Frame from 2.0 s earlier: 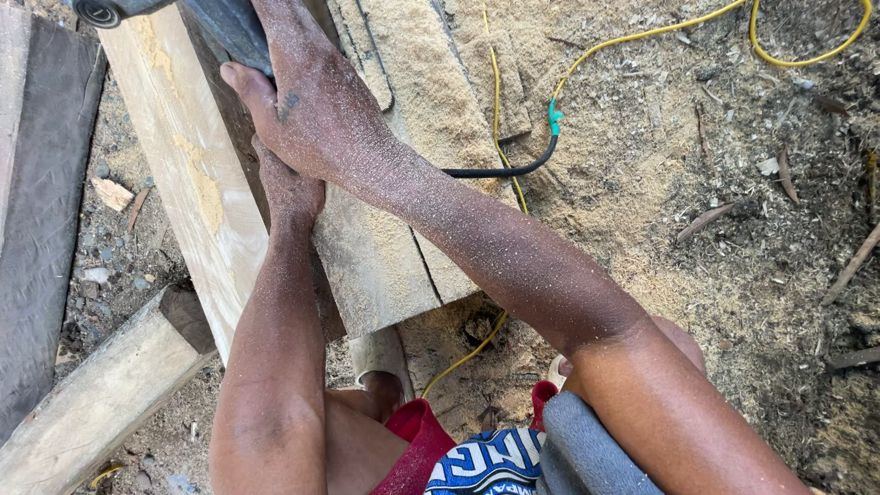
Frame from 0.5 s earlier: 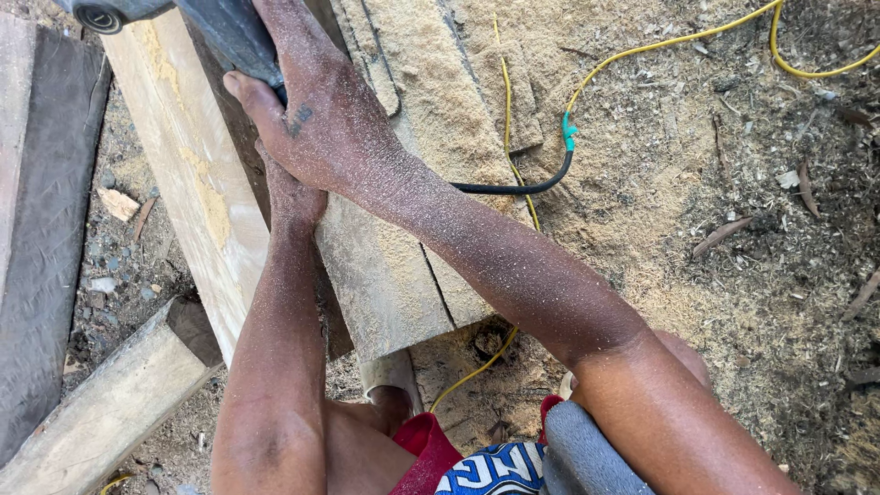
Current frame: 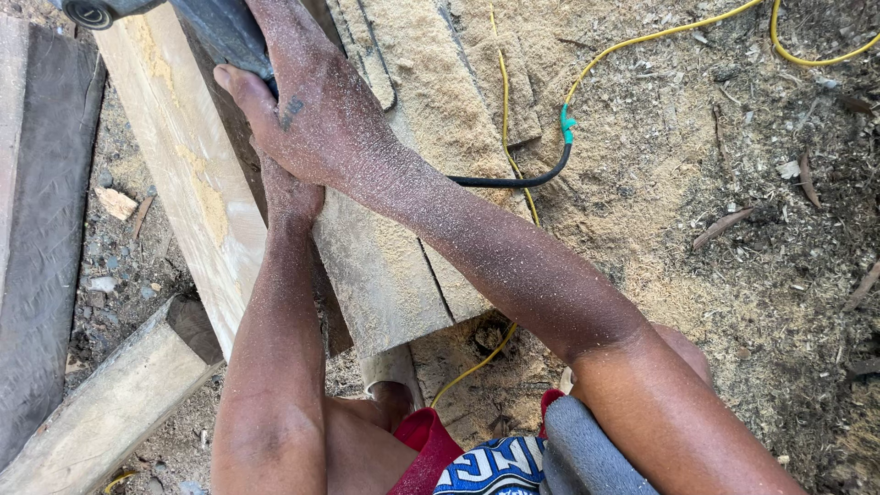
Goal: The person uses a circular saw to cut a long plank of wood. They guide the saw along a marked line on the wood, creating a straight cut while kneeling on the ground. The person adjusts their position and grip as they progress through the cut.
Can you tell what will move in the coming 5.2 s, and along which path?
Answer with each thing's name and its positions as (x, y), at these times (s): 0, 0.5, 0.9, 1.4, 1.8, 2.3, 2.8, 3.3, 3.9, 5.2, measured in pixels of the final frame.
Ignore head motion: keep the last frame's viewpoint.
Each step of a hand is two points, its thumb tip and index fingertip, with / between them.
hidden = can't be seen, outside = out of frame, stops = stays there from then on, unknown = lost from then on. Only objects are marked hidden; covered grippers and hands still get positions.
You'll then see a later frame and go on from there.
grey circular saw with cord: (223, 25) (222, 23) (220, 21) (223, 22) (221, 21) (262, 43) (295, 61) (303, 71) (303, 54) outside
left hand: (319, 126)/(285, 99) (317, 132)/(281, 111) (325, 129)/(272, 102) (319, 113)/(300, 88) (320, 114)/(287, 89) (323, 117)/(273, 93) (335, 112)/(269, 90) (333, 110)/(282, 91) (315, 80)/(260, 57) (229, 74)/(244, 59)
right hand: (228, 76)/outside (225, 73)/outside (227, 67)/outside (222, 57)/outside (218, 53)/outside (283, 138)/outside (411, 126)/(417, 89) (378, 84)/(386, 58) (397, 77)/(397, 32) (368, 88)/(388, 41)

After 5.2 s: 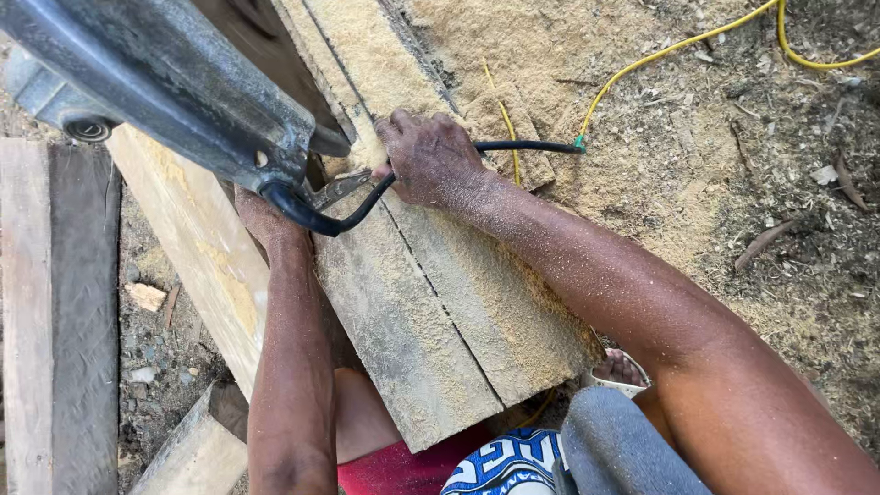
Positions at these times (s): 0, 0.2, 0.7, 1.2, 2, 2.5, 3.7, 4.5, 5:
grey circular saw with cord: (172, 69) (168, 64) (159, 53) (161, 52) (171, 69) (170, 65) (168, 63) (167, 59) (223, 80)
left hand: (238, 177)/(251, 158) (239, 175)/(246, 157) (345, 189)/(287, 150) (348, 179)/(290, 159) (349, 171)/(297, 163) (346, 164)/(291, 153) (347, 162)/(291, 147) (341, 149)/(275, 133) (339, 145)/(309, 139)
right hand: (376, 179)/(387, 130) (374, 174)/(383, 125) (372, 164)/(388, 124) (377, 159)/(386, 120) (372, 153)/(359, 96) (377, 147)/(354, 83) (367, 152)/(359, 96) (370, 137)/(348, 76) (393, 153)/(356, 53)

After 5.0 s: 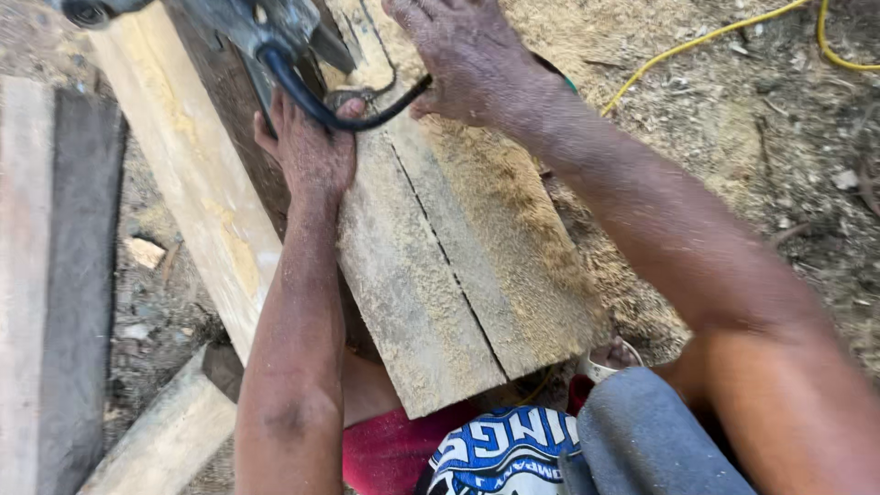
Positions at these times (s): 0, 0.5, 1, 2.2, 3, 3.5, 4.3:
grey circular saw with cord: (247, 21) (301, 67) (286, 43) outside outside outside outside
left hand: (361, 101)/(329, 95) (353, 102)/(297, 76) (352, 92)/(315, 80) (349, 98)/(286, 65) (349, 90)/(287, 63) (339, 108)/(296, 72) (350, 116)/(300, 78)
right hand: (416, 116)/(389, 2) (513, 390)/(448, 351) (464, 67)/(435, 11) (385, 69)/(375, 38) (370, 72)/(377, 47) (368, 80)/(368, 74) (386, 92)/(394, 55)

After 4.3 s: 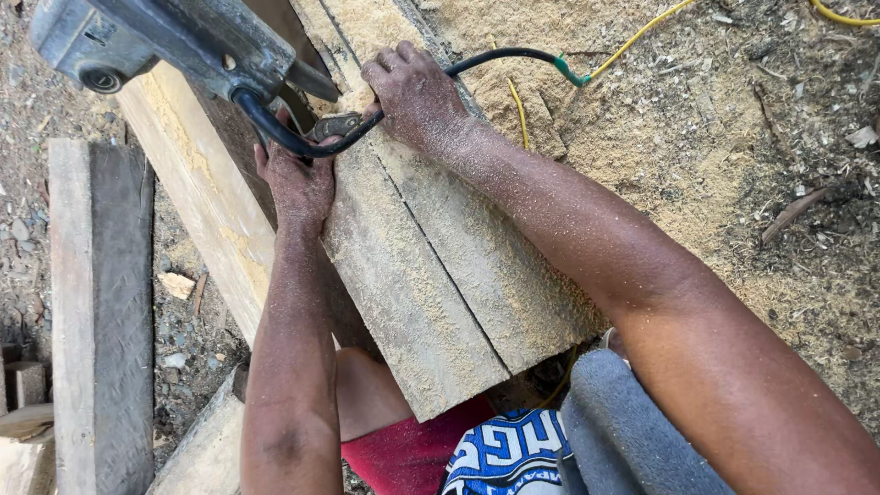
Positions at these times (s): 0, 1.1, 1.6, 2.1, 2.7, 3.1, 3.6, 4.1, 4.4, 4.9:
grey circular saw with cord: (179, 34) (167, 14) (169, 11) (168, 11) (172, 12) (170, 14) (169, 11) outside (186, 6) (171, 5)
left hand: (336, 136)/(288, 106) (327, 115)/(283, 97) (333, 113)/(271, 86) (326, 115)/(278, 90) (325, 109)/(272, 84) (324, 109)/(266, 81) (322, 101)/(263, 73) (324, 102)/(273, 75) (326, 104)/(267, 82) (323, 104)/(264, 77)
right hand: (368, 110)/(372, 75) (360, 89)/(346, 59) (354, 90)/(340, 70) (352, 88)/(345, 76) (353, 89)/(353, 47) (352, 85)/(350, 45) (348, 78)/(348, 41) (346, 77)/(332, 59) (348, 85)/(343, 69) (356, 80)/(342, 51)

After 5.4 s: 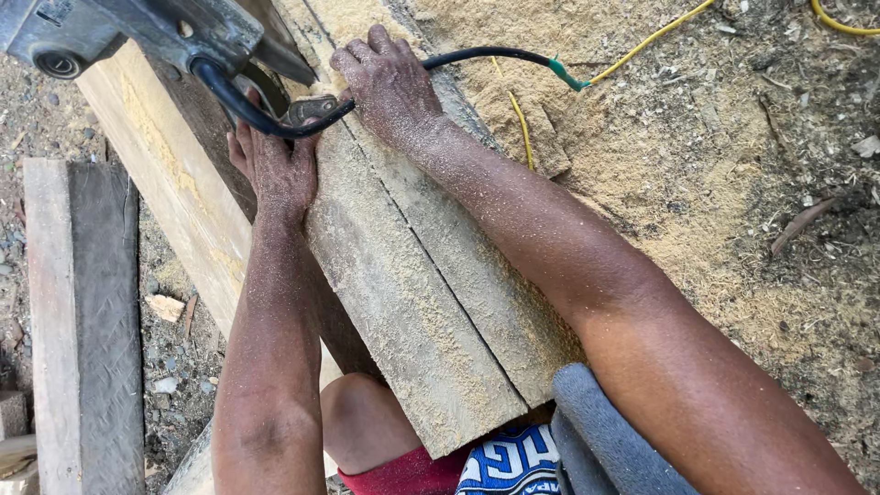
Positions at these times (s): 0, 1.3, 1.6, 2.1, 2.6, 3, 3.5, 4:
grey circular saw with cord: (151, 22) (208, 52) (194, 51) (198, 72) (215, 51) (226, 25) (216, 4) (186, 27)
left hand: (318, 124)/(268, 95) (321, 120)/(290, 108) (336, 141)/(312, 119) (324, 131)/(303, 114) (318, 118)/(293, 98) (323, 140)/(293, 115) (319, 134)/(286, 113) (274, 131)/(264, 124)
right hand: (339, 97)/(337, 57) (406, 98)/(462, 30) (403, 101)/(458, 53) (410, 108)/(457, 65) (413, 110)/(458, 62) (422, 137)/(491, 81) (370, 124)/(392, 105) (347, 113)/(376, 100)

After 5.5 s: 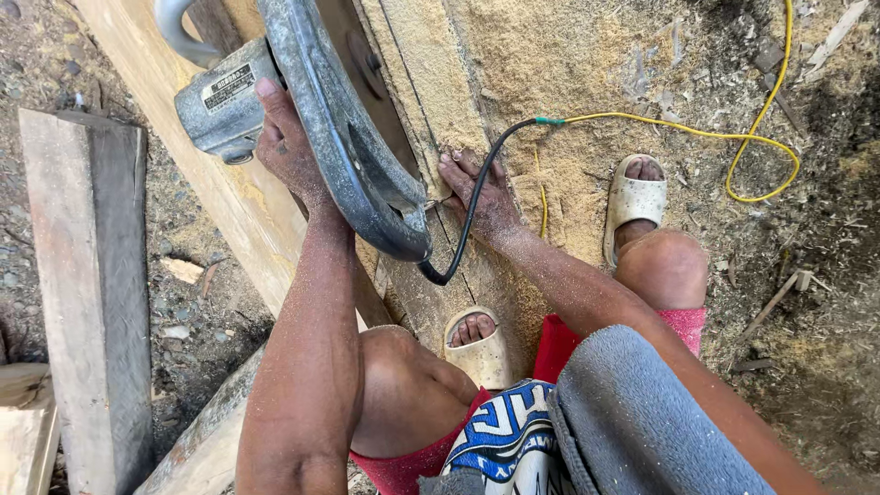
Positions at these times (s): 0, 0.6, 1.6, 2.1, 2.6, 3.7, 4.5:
grey circular saw with cord: (314, 103) (306, 100) (320, 113) (312, 98) (305, 93) (299, 77) (296, 67)
left hand: (261, 90)/(318, 100) (254, 81)/(314, 98) (250, 70)/(316, 89) (218, 129)/(223, 102) (370, 134)/(308, 107) (362, 120)/(289, 87) (358, 108)/(284, 74)
right hand: (445, 198)/(441, 168) (447, 199)/(440, 157) (463, 223)/(465, 208) (373, 241)/(383, 199) (390, 247)/(384, 197) (392, 239)/(380, 190) (379, 232)/(378, 182)

